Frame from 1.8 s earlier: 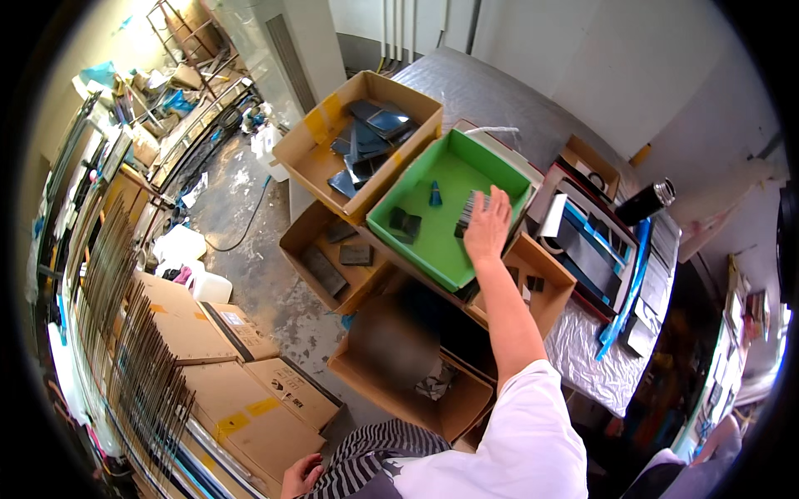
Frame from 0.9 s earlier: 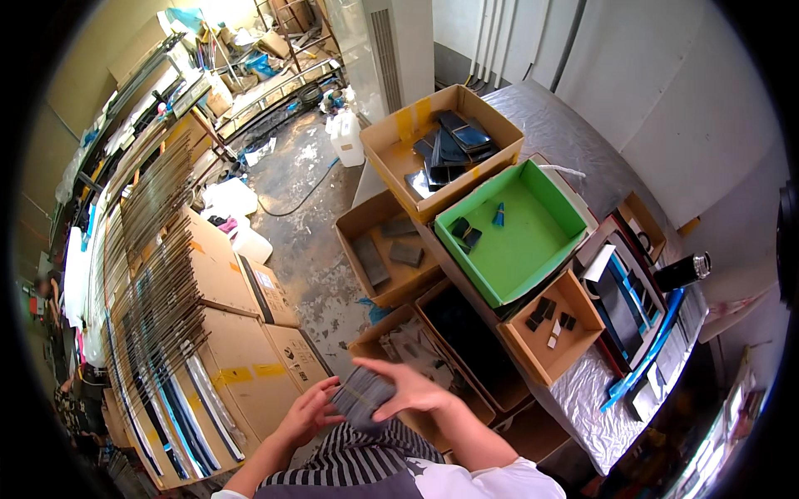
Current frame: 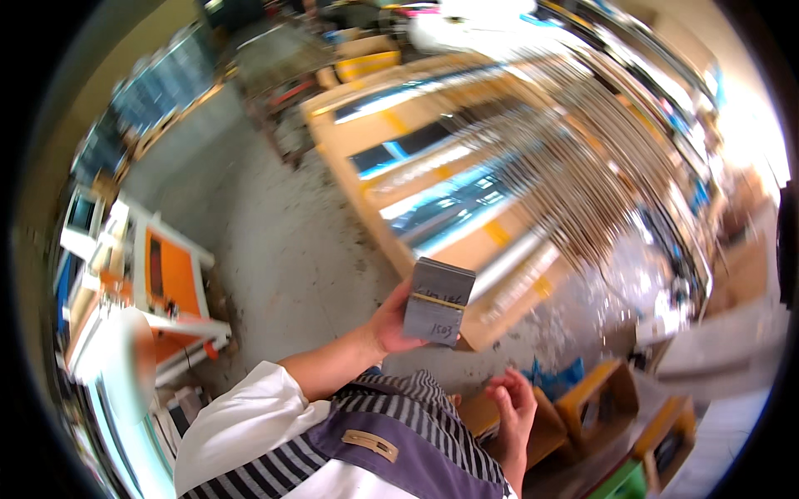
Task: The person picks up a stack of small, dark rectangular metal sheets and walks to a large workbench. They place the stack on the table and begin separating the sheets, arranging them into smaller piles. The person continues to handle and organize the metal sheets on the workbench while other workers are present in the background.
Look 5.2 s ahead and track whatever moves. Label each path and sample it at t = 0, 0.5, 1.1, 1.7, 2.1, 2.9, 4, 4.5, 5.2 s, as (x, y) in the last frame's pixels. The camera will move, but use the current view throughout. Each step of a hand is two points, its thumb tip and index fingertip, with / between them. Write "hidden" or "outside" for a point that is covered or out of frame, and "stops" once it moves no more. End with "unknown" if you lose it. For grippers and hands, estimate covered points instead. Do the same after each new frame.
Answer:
banded stack of small dark rectangular sheets: (438, 302) (231, 227) (178, 210) (155, 199) (149, 181) (154, 151) (154, 120) (156, 104) (167, 79)
left hand: (403, 275)/(460, 284) (199, 231)/(242, 207) (157, 221)/(175, 204) (145, 210)/(156, 201) (144, 191)/(155, 185) (150, 154)/(157, 156) (149, 122)/(154, 122) (152, 104)/(158, 101) (165, 78)/(169, 77)
right hand: (499, 388)/(507, 370) (345, 290)/(345, 277) (298, 173)/(300, 171) (193, 183)/(189, 180) (156, 177)/(143, 171) (162, 148)/(153, 142) (209, 108)/(208, 108) (221, 110)/(225, 111) (223, 88)/(226, 88)

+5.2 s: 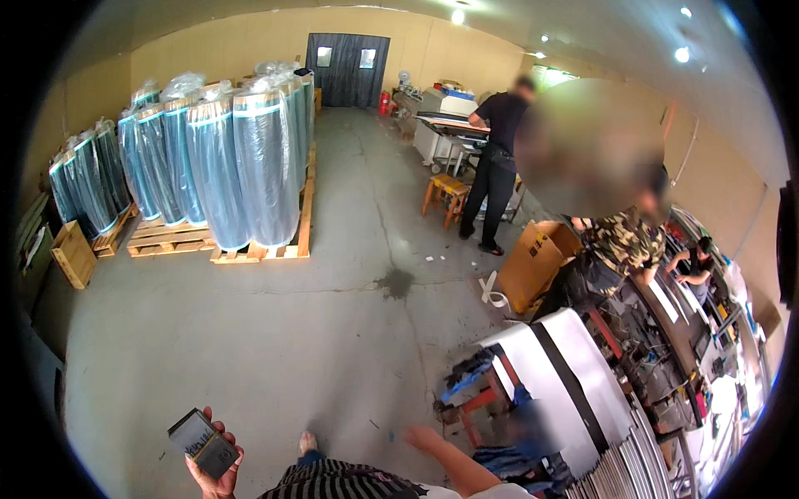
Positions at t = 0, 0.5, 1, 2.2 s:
banded stack of small dark rectangular sheets: (204, 443) (275, 258) (344, 193) (417, 211)
left hand: (188, 440)/(206, 408) (261, 250)/(288, 246) (338, 180)/(351, 191) (415, 205)/(431, 214)
right hand: (406, 440)/(410, 436) (402, 428)/(404, 432) (410, 289)/(413, 296) (428, 202)/(431, 215)

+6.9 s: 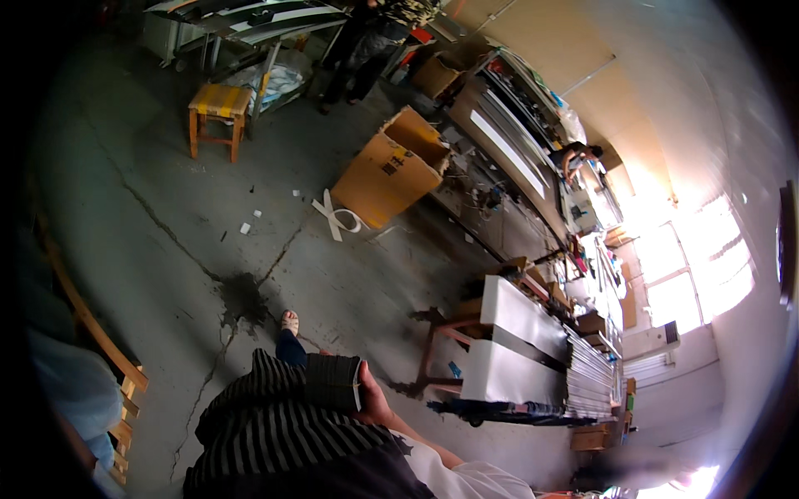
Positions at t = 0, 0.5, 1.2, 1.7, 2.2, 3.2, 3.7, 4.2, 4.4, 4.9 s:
banded stack of small dark rectangular sheets: (333, 382) (330, 246) (335, 127) (353, 76) (365, 42) (429, 44) (448, 58) (463, 75) (473, 85) (482, 93)
right hand: (367, 361)/(324, 356) (356, 228)/(321, 232) (360, 117)/(331, 121) (359, 72)/(359, 79) (381, 46)/(376, 52) (452, 104)/(455, 110) (464, 117)/(469, 121) stops

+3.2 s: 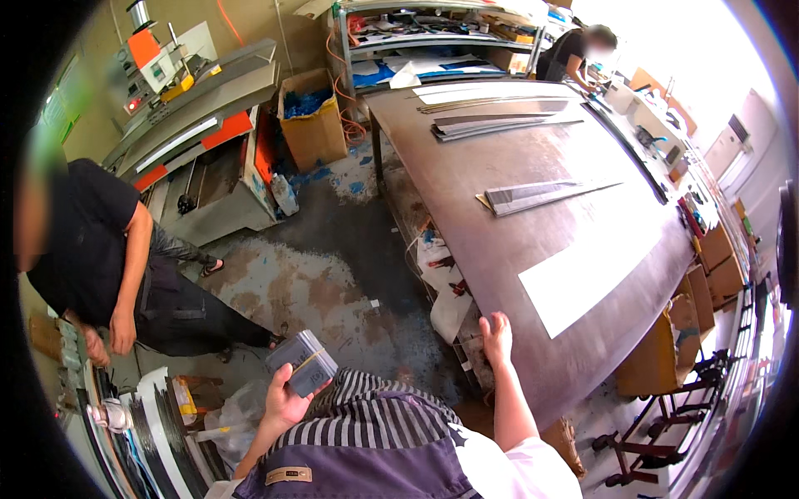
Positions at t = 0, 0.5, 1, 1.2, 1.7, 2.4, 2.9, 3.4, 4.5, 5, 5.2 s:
banded stack of small dark rectangular sheets: (302, 363) (345, 233) (402, 186) (438, 178) (463, 171) stops
bunch of long dark glossy strips: (543, 195) (543, 195) (543, 195) (543, 195) (543, 195) (543, 195) (543, 195) (543, 195) (564, 186) (562, 188) (574, 193)
left hand: (284, 366)/(304, 352) (335, 239)/(340, 235) (405, 189)/(406, 189) (440, 176)/(442, 182) (426, 185)/(432, 177) (412, 156)/(422, 143) (410, 157)/(421, 144) (422, 167)/(435, 163) (456, 168)/(467, 159) stops
right hand: (482, 321)/(492, 315) (501, 276)/(515, 271) (503, 291)/(517, 280) (501, 291)/(515, 281) (500, 294)/(513, 282) (463, 252)/(482, 250) (462, 247)/(480, 248) (462, 248)/(480, 250) (494, 227)/(492, 234) (494, 219)/(494, 225) (517, 240)/(520, 248)

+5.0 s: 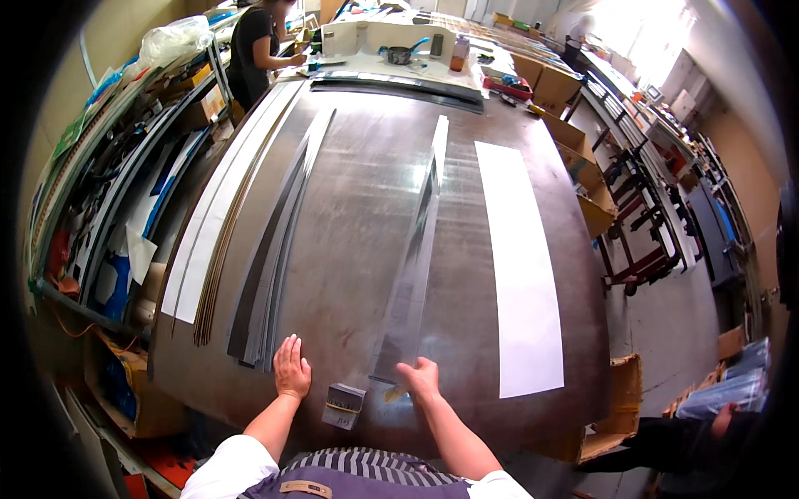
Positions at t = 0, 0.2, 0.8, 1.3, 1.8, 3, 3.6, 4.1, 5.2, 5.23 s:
bunch of long dark glossy strips: (417, 249) (433, 238) (473, 281) (499, 257) (496, 268) stops
right hand: (400, 365)/(404, 365) (440, 354)/(447, 350) (478, 417)/(480, 414) (522, 359)/(528, 360) (510, 379)/(515, 379) (470, 420)/(473, 413) (475, 419)/(476, 412) (473, 421)/(475, 413) stops

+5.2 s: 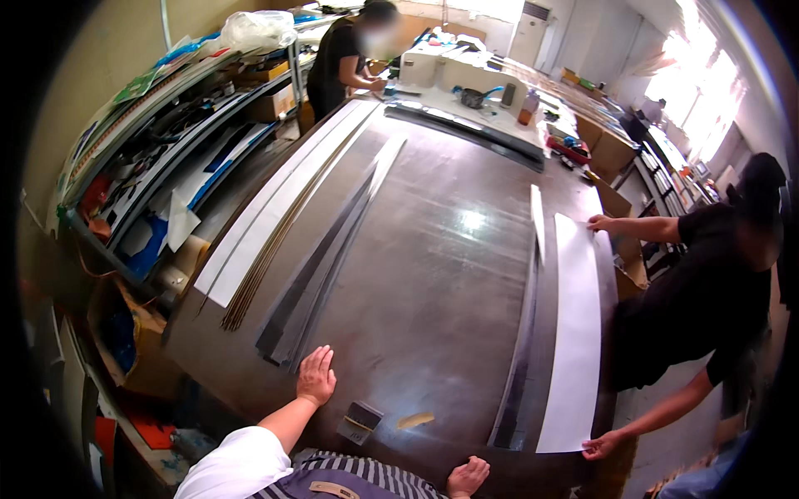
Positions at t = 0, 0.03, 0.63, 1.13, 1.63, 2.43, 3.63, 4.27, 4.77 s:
banded stack of small dark rectangular sheets: (360, 422) (360, 422) (360, 422) (360, 422) (360, 422) (360, 422) (360, 422) (390, 413) (416, 404)
small flat tan strip: (416, 420) (416, 420) (416, 420) (416, 420) (416, 420) (424, 415) (315, 403) stops
tiny dark glossy piece: hidden hidden hidden hidden hidden hidden (423, 421) (398, 431) (378, 437)
left hand: (332, 373)/(330, 352) (332, 373)/(330, 351) (335, 372)/(333, 351) (344, 370)/(341, 349) (339, 369)/(338, 348) (409, 427)/(415, 411) (339, 432)/(348, 403) (382, 419)/(382, 399) (368, 440)/(378, 430)
right hand: (468, 464)/(472, 458) (468, 464)/(472, 458) (470, 465)/(477, 459) (435, 476)/(467, 463) (421, 477)/(457, 465) (413, 475)/(449, 463) (412, 452)/(432, 434) (396, 469)/(398, 455) (407, 472)/(411, 458)

